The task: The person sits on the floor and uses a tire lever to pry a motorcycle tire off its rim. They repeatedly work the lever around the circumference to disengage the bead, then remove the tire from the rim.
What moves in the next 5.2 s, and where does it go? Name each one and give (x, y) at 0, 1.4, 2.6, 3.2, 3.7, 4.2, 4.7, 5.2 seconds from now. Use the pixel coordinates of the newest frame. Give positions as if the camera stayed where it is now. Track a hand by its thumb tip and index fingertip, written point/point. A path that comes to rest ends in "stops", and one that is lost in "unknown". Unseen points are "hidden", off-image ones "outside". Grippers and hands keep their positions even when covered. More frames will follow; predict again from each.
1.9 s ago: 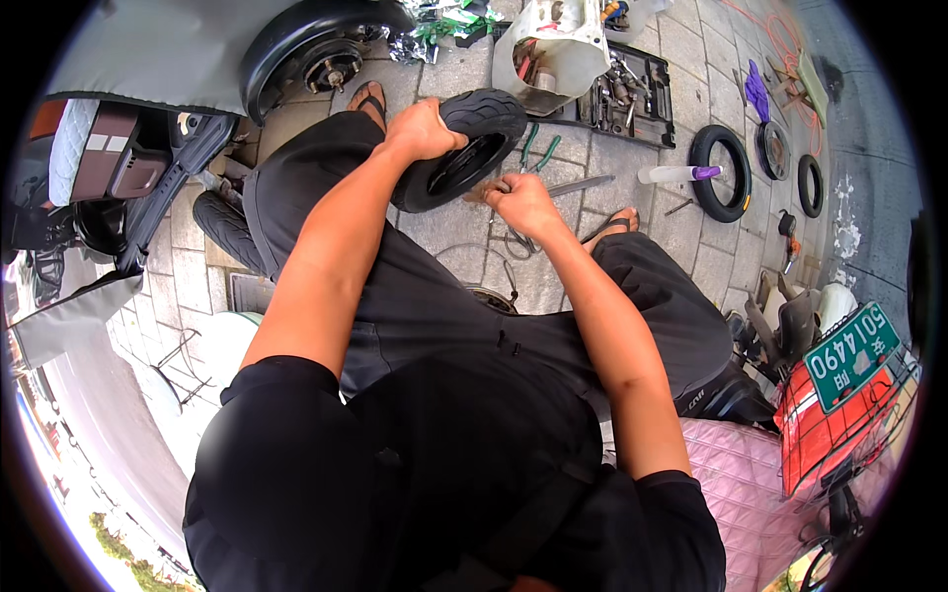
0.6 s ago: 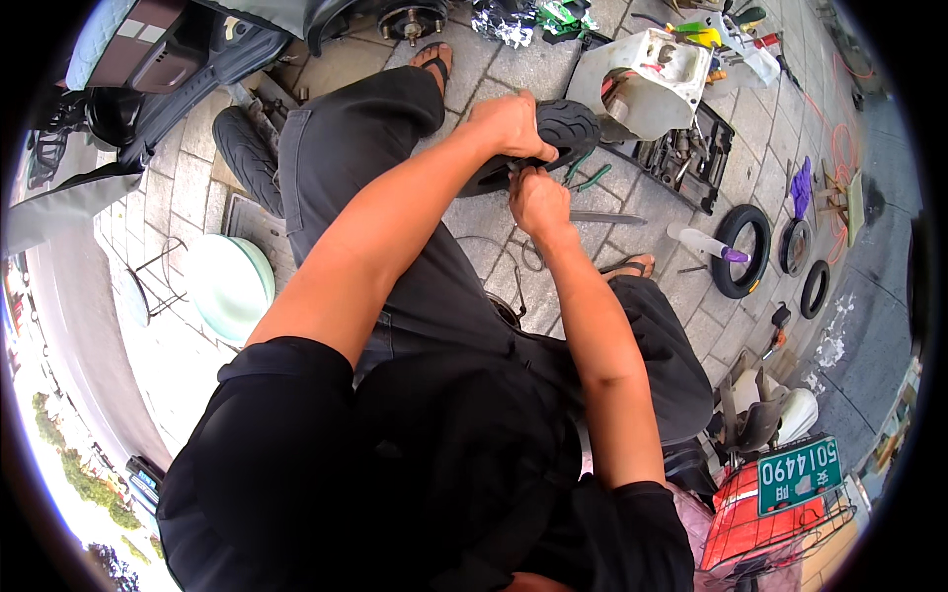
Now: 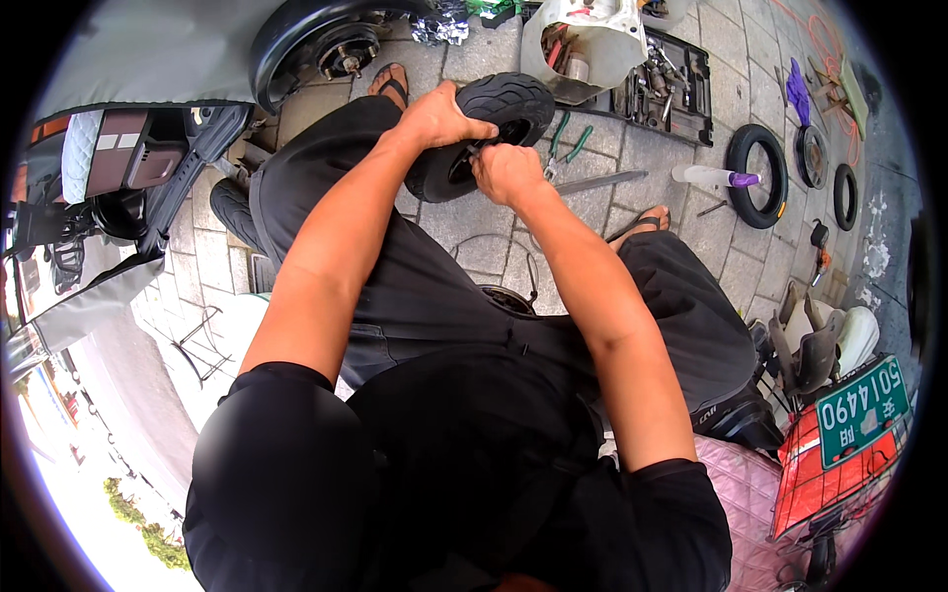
black motorcycle tire on rim: (478, 138) (487, 136) (487, 141) (472, 151) (494, 134) (502, 144) (507, 132) (511, 122)
rusty locking pliers: (476, 154) (519, 182) (482, 173) (443, 193) (475, 172) (475, 188) (478, 181) (483, 167)
left hand: (490, 135)/(452, 98) (497, 125)/(471, 102) (515, 129)/(471, 103) (439, 182)/(430, 119) (455, 168)/(438, 109) (478, 176)/(469, 122) (488, 161)/(477, 96) (471, 149)/(453, 94)
right hand: (476, 166)/(490, 173) (520, 190)/(523, 177) (515, 179)/(530, 167) (502, 146)/(478, 106) (512, 139)/(476, 86) (516, 159)/(501, 123) (521, 145)/(502, 99) (580, 196)/(583, 189)

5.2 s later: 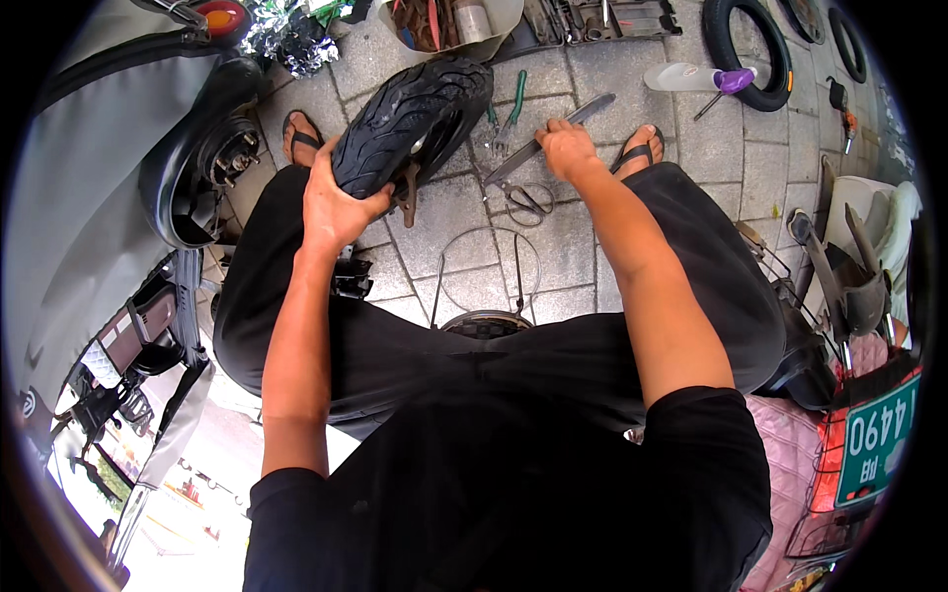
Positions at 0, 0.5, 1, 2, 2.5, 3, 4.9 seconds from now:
black motorcycle tire on rim: (415, 130) (415, 126) (406, 136) (404, 133) (402, 149) (426, 157) (377, 157)
long flat steel tire lever: (550, 139) (556, 141) (581, 157) (435, 178) (505, 159) (503, 169) (465, 142)
rusty locking pliers: (409, 197) (410, 195) (405, 194) (405, 195) (404, 208) (447, 207) (416, 193)
left hand: (386, 187)/(339, 137) (384, 188)/(336, 142) (386, 173)/(337, 123) (373, 175)/(323, 123) (393, 187)/(351, 138) (418, 188)/(372, 150) (358, 174)/(314, 139)
right hand: (548, 146)/(550, 134) (544, 138)/(552, 146) (565, 147)/(568, 156) (420, 190)/(438, 195) (548, 182)/(557, 161) (567, 185)/(573, 164) (517, 160)/(549, 137)

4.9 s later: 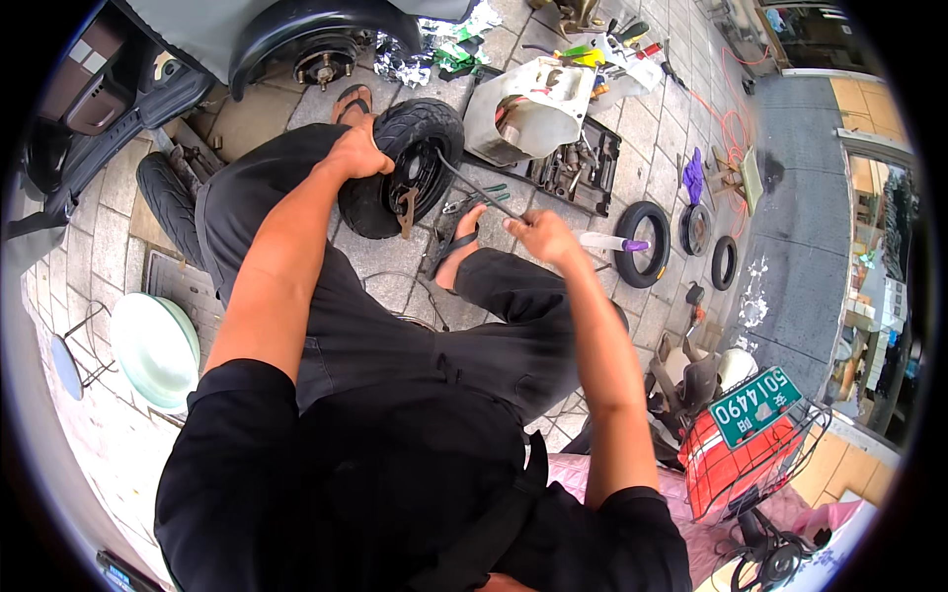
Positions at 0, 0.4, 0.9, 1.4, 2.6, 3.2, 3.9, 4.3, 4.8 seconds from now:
long flat steel tire lever: (486, 197) (438, 194) (457, 179) (482, 150) (470, 148) (472, 175) (429, 189) (475, 174) (476, 150)
rusty locking pliers: (406, 212) (410, 209) (406, 209) (409, 214) (403, 202) stops
left hand: (387, 166)/(370, 119) (388, 156)/(366, 114) (384, 164)/(370, 116) (396, 174)/(386, 130) (399, 174)/(401, 120) (387, 150)/(385, 98) (381, 149)/(378, 89) (385, 151)/(377, 103) (388, 169)/(371, 120)
right hand: (506, 226)/(522, 228) (435, 219)/(442, 226) (466, 201)/(483, 201) (526, 153)/(524, 157) (505, 144)/(508, 148) (487, 199)/(514, 211) (418, 217)/(428, 228) (507, 210)/(507, 199) (529, 173)/(524, 166)

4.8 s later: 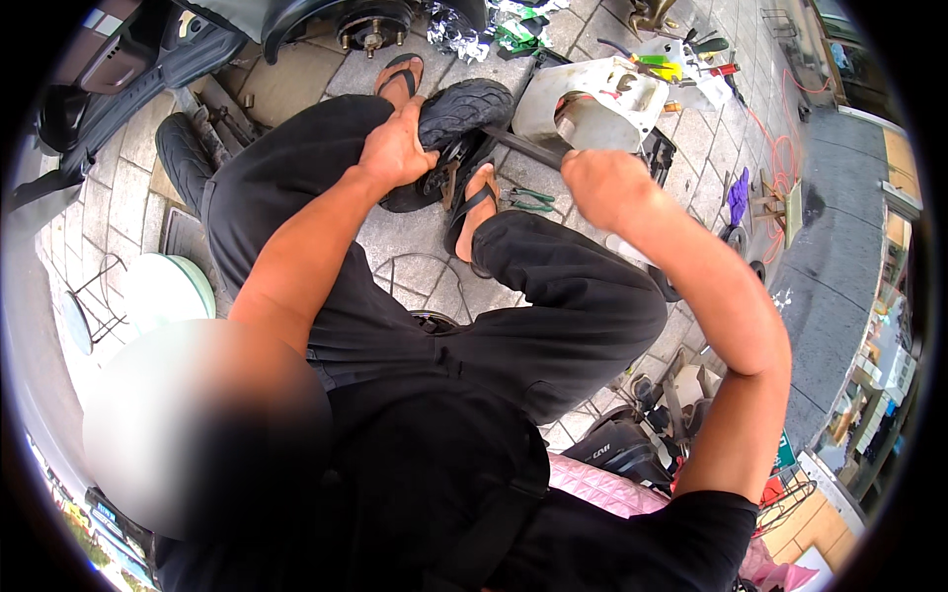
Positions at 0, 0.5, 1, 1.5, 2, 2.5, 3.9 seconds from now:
black motorcycle tire on rim: (444, 144) (430, 158) (454, 134) (432, 137) (442, 120) (442, 113) (444, 124)
long flat steel tire lever: (533, 149) (475, 139) (487, 149) (467, 140) (504, 158) (460, 149) (537, 169)
rusty locking pliers: (449, 184) (447, 189) (474, 159) (470, 156) (469, 147) stops
left hand: (433, 153)/(418, 96) (440, 162)/(409, 107) (444, 145)/(427, 89) (421, 146)/(404, 114) (417, 109)/(413, 55) (416, 108)/(399, 83) (417, 139)/(402, 97)
right hand: (587, 185)/(582, 175) (532, 143)/(521, 122) (541, 168)/(536, 146) (511, 122)/(508, 115) (541, 198)/(564, 205) (449, 175)/(451, 192) (589, 232)/(590, 208)

